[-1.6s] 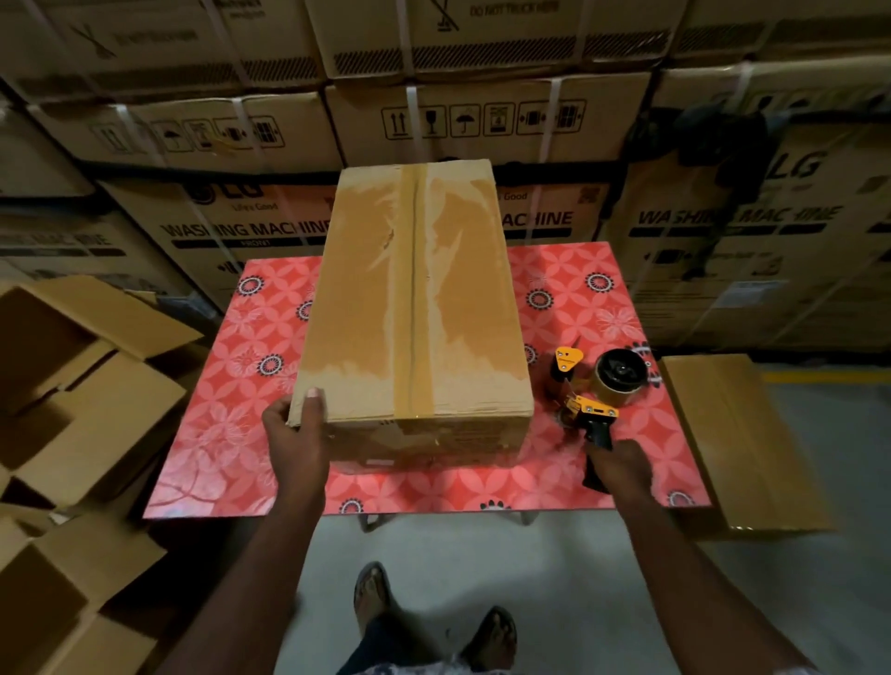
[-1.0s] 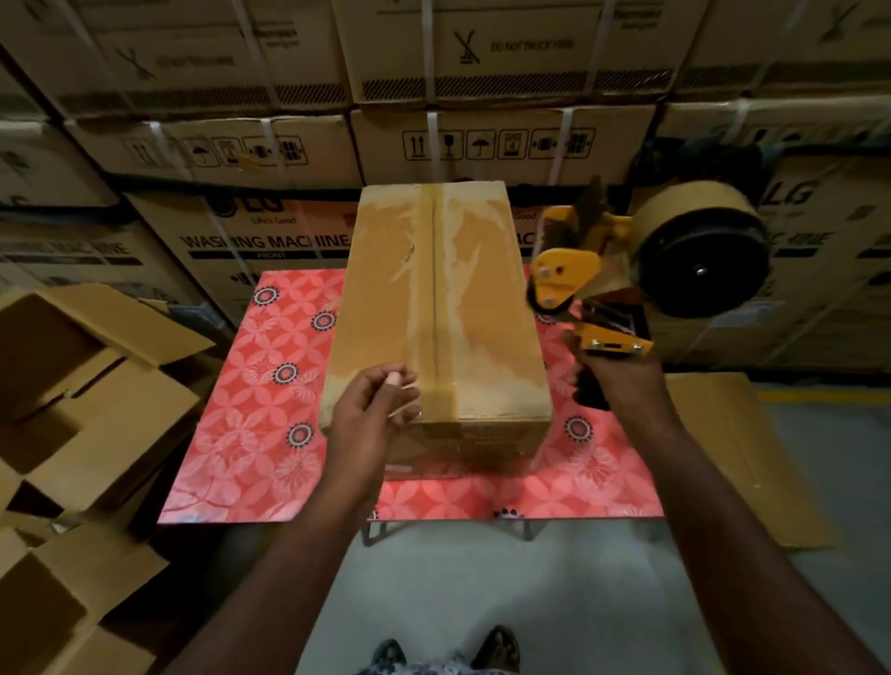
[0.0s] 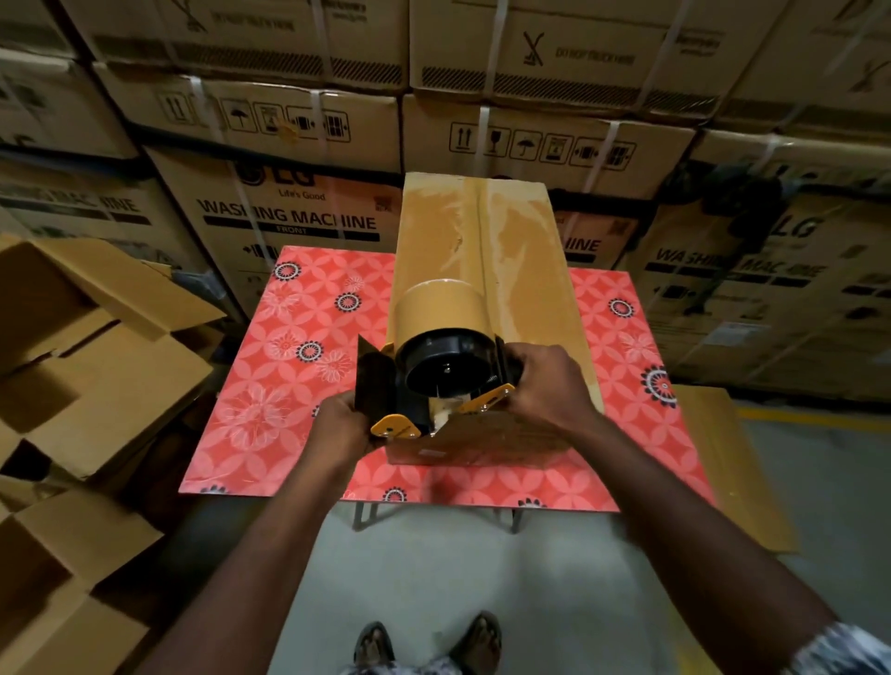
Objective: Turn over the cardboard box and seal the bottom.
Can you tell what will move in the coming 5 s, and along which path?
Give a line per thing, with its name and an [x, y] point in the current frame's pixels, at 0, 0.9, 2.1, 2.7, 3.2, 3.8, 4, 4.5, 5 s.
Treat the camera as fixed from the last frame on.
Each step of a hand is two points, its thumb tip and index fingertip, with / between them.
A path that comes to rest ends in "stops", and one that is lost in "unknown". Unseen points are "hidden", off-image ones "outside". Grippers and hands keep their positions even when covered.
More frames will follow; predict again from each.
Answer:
yellow and black tape dispenser: [443, 369] [435, 369] [468, 379] [507, 375] [543, 376] [598, 379] [595, 377] [657, 387] [663, 382]
left hand: [378, 412]/[396, 406] [369, 435]/[378, 432] [381, 389]/[378, 375] [452, 432]/[453, 423] [452, 435]/[455, 388] [536, 448]/[526, 396] [531, 442]/[523, 399] [562, 434]/[550, 397] [591, 440]/[586, 395]
right hand: [484, 387]/[492, 372] [481, 382]/[499, 369] [514, 391]/[530, 380] [550, 400]/[561, 399] [589, 397]/[614, 398] [622, 412]/[622, 407] [624, 408]/[634, 408] [686, 414]/[697, 415] [683, 418]/[703, 417]

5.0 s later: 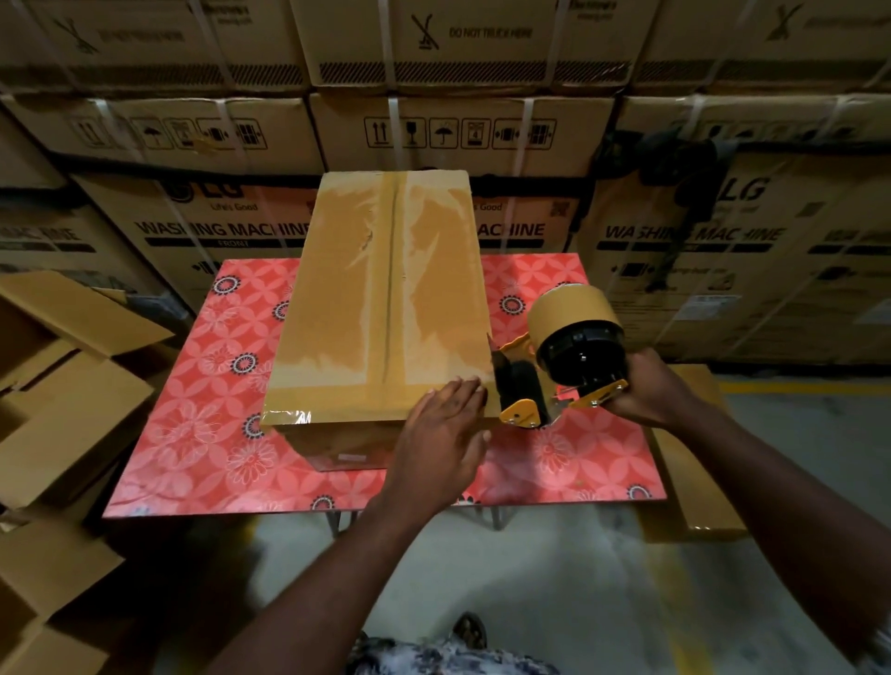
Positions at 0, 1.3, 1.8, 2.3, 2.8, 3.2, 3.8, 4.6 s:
yellow and black tape dispenser: [567, 363] [574, 413] stops
left hand: [484, 431]/[482, 384] [487, 431]/[481, 385] [487, 433]/[481, 387] [488, 432]/[483, 387] [464, 406]/[473, 389] [466, 420]/[473, 389] [425, 410]/[431, 386] [367, 407]/[377, 384]
right hand: [594, 399]/[609, 396] [538, 439]/[543, 465] [500, 401]/[478, 400] [476, 433]/[491, 386] [489, 402]/[484, 371] [480, 424]/[483, 371] [451, 405]/[448, 377] [397, 404]/[409, 357]

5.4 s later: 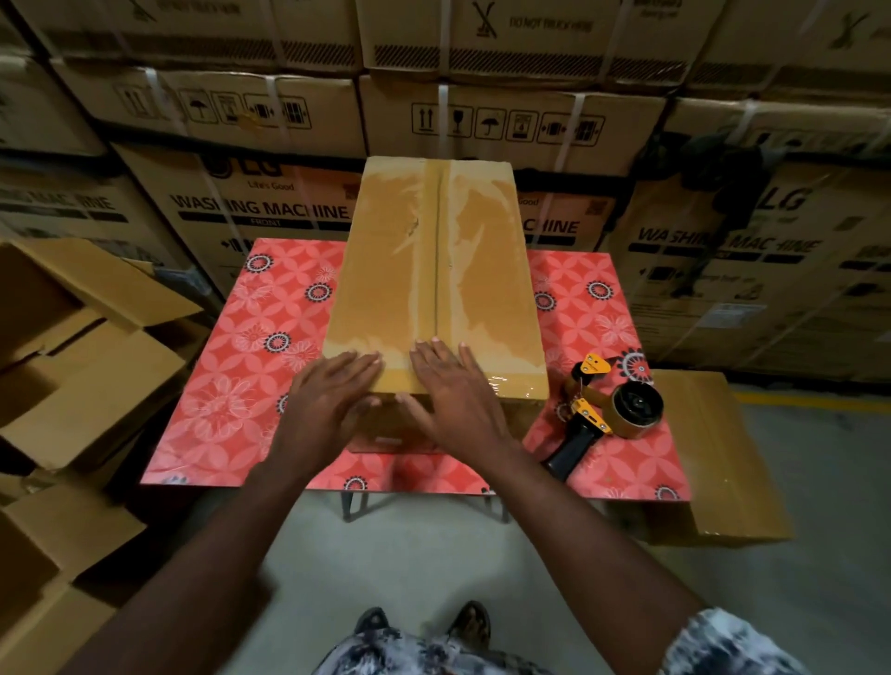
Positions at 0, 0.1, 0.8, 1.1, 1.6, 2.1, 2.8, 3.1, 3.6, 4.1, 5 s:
long taped cardboard box: [436, 292] [436, 292] [436, 292] [436, 292] [436, 292] [436, 292] [435, 289] [429, 291] [387, 315] [391, 300] [373, 287]
left hand: [371, 396]/[378, 362] [370, 404]/[377, 363] [333, 398]/[350, 360] [328, 396]/[331, 347] [406, 476]/[401, 451] [309, 417]/[301, 394] [343, 346]/[344, 337] [332, 371]/[339, 350] [435, 425]/[406, 426] [441, 400]/[398, 366] [214, 288]/[203, 276]
right hand: [400, 393]/[414, 346] [403, 401]/[415, 347] [366, 403]/[364, 352] [342, 383]/[354, 353] [320, 392]/[346, 342] [337, 410]/[346, 348] [515, 357]/[550, 350] [515, 344]/[529, 343] [549, 284]/[545, 287] [453, 386]/[500, 373] [470, 352]/[513, 333]

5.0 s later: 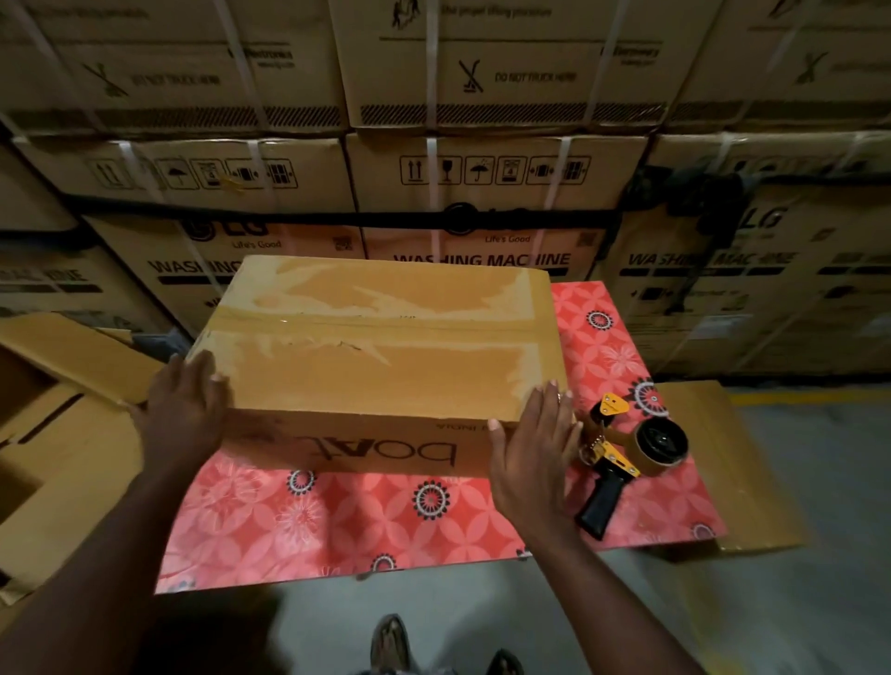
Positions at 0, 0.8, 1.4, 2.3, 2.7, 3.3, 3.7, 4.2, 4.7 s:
long taped cardboard box: [386, 355] [414, 354] [410, 347] [394, 352] [425, 355] [442, 370] stops
yellow and black tape dispenser: [626, 451] [626, 451] [626, 451] [626, 451] [626, 451] [628, 450] [634, 428] [562, 323] [450, 414]
left hand: [217, 378]/[203, 363] [273, 434]/[254, 411] [289, 381]/[244, 323] [248, 373]/[228, 368] [325, 465]/[299, 466] [360, 479]/[326, 479] [363, 474]/[323, 473] [429, 412]/[462, 428] [358, 490]/[382, 500]
right hand: [499, 419]/[538, 392] [457, 363]/[499, 337] [245, 468]/[290, 396] [352, 513]/[350, 442] [527, 481]/[519, 427] [589, 501]/[603, 513] [596, 449]/[604, 459] [543, 407]/[554, 421] [474, 482]/[472, 467]

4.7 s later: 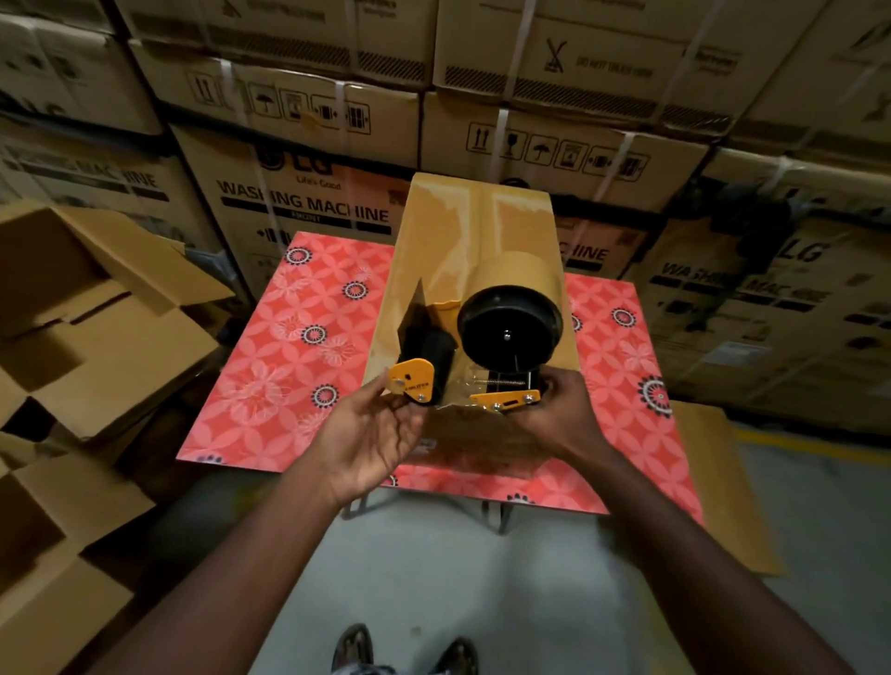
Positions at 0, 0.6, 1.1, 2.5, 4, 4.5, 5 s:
yellow and black tape dispenser: [480, 348] [443, 360] [425, 358] [417, 358] [567, 415] [602, 420] [611, 422]
left hand: [398, 379]/[418, 389] [369, 410]/[386, 411] [334, 384]/[341, 401] [364, 386]/[365, 370] [427, 432]/[431, 386] [514, 463]/[518, 431] [530, 461]/[525, 425]
right hand: [494, 402]/[497, 384] [461, 409]/[470, 399] [462, 395]/[483, 393] [461, 393]/[490, 389] [602, 443]/[618, 448] [618, 461]/[628, 448] [631, 456]/[635, 450]

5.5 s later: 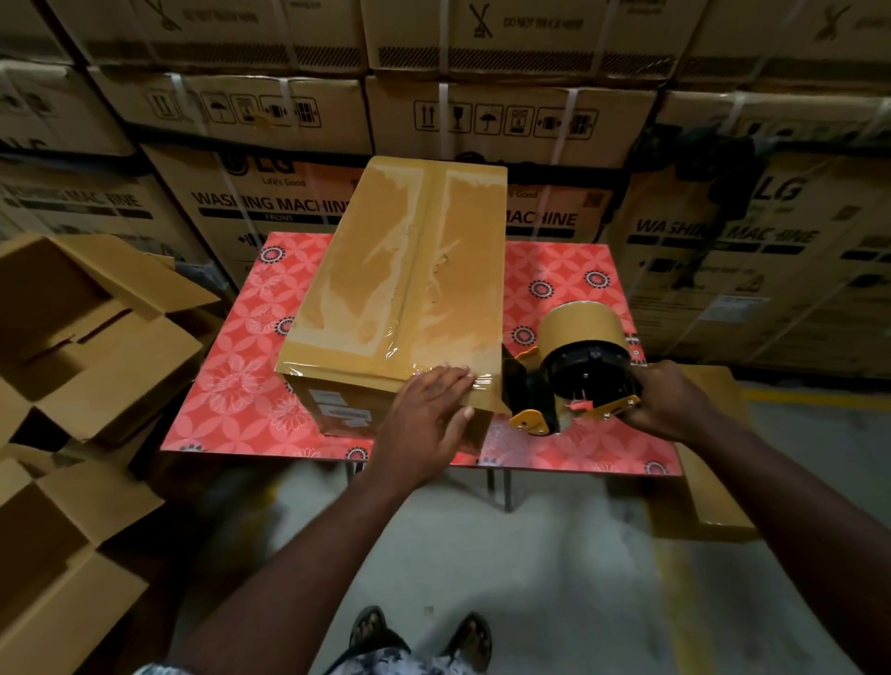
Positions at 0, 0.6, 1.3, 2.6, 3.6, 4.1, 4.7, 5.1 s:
yellow and black tape dispenser: [574, 374] [583, 398] [599, 365] stops
left hand: [465, 407]/[470, 370] [466, 400]/[470, 372] [489, 399]/[484, 368] [506, 373]/[507, 357] [484, 383]/[492, 358] [448, 387]/[466, 357] [405, 384]/[417, 350] [357, 378]/[354, 344]
right hand: [608, 407]/[615, 393] [588, 449]/[601, 459] [578, 391]/[576, 388] [521, 374]/[516, 350] [500, 381]/[502, 353] [476, 384]/[481, 353] [428, 376]/[445, 338] [392, 375]/[410, 332]

